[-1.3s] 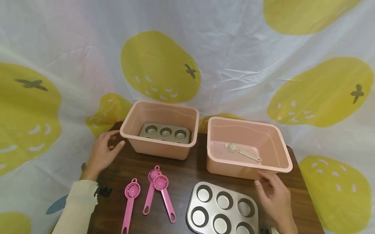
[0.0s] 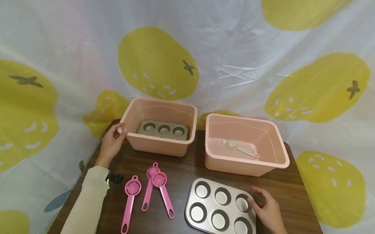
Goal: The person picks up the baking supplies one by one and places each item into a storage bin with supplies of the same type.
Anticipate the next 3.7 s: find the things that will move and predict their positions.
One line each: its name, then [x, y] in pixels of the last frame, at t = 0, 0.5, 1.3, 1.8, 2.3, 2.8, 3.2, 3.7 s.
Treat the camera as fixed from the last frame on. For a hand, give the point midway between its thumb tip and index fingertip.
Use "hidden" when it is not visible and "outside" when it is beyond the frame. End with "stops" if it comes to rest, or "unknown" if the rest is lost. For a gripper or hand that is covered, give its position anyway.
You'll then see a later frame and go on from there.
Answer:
metal six-cup muffin tin: [221, 207] [220, 207] [221, 207] [222, 205] [220, 203] [216, 200] [215, 195] [213, 187]
right hand: [249, 188] [243, 194] [241, 198] [239, 196] [238, 194] [237, 189] [238, 185] [239, 175]

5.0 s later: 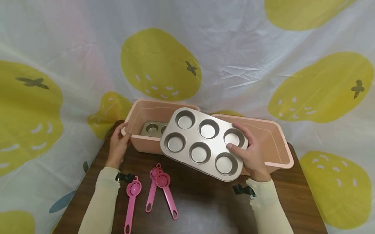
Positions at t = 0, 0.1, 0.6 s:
metal six-cup muffin tin: [204, 141] [202, 138] [195, 127]
right hand: [230, 133] [228, 130] [220, 119]

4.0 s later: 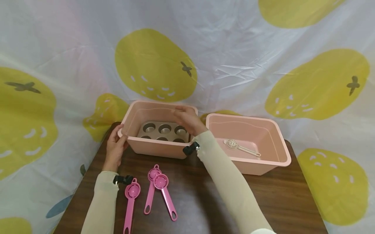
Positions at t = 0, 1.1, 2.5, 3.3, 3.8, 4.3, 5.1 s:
left hand: [131, 129] [131, 130] [136, 146] [160, 175] [168, 186] [170, 189] [173, 186]
right hand: [176, 109] [185, 118] [226, 139] [258, 147] [272, 151] [276, 151] [278, 152]

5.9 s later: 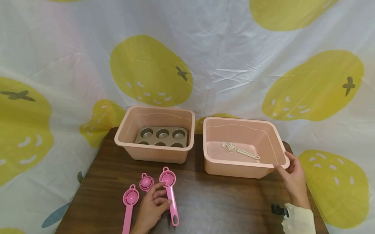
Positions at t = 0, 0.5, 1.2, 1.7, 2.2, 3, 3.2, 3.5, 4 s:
pink egg separator: [171, 192] [174, 192] [184, 187] [192, 179] [201, 165] [215, 149] [219, 145] [224, 141] [231, 138]
left hand: [173, 188] [176, 188] [185, 183] [192, 175] [201, 162] [214, 144] [218, 141] [223, 136] [229, 132]

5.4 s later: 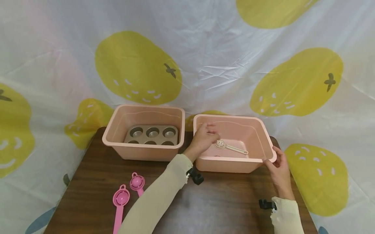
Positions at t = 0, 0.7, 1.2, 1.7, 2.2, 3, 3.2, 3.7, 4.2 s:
left hand: [219, 128] [215, 132] [204, 140] [192, 148] [176, 153] [144, 163] [137, 166] [122, 172] [120, 181]

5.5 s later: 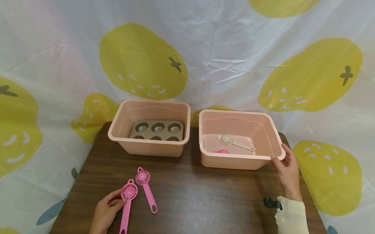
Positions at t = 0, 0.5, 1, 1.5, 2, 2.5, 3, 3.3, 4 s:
pink egg separator: [127, 205] [131, 206] [134, 203] [139, 196] [144, 190] [152, 184] [165, 181] [172, 177] [185, 157]
left hand: [131, 189] [137, 188] [139, 186] [143, 179] [148, 174] [155, 169] [167, 165] [174, 161] [186, 143]

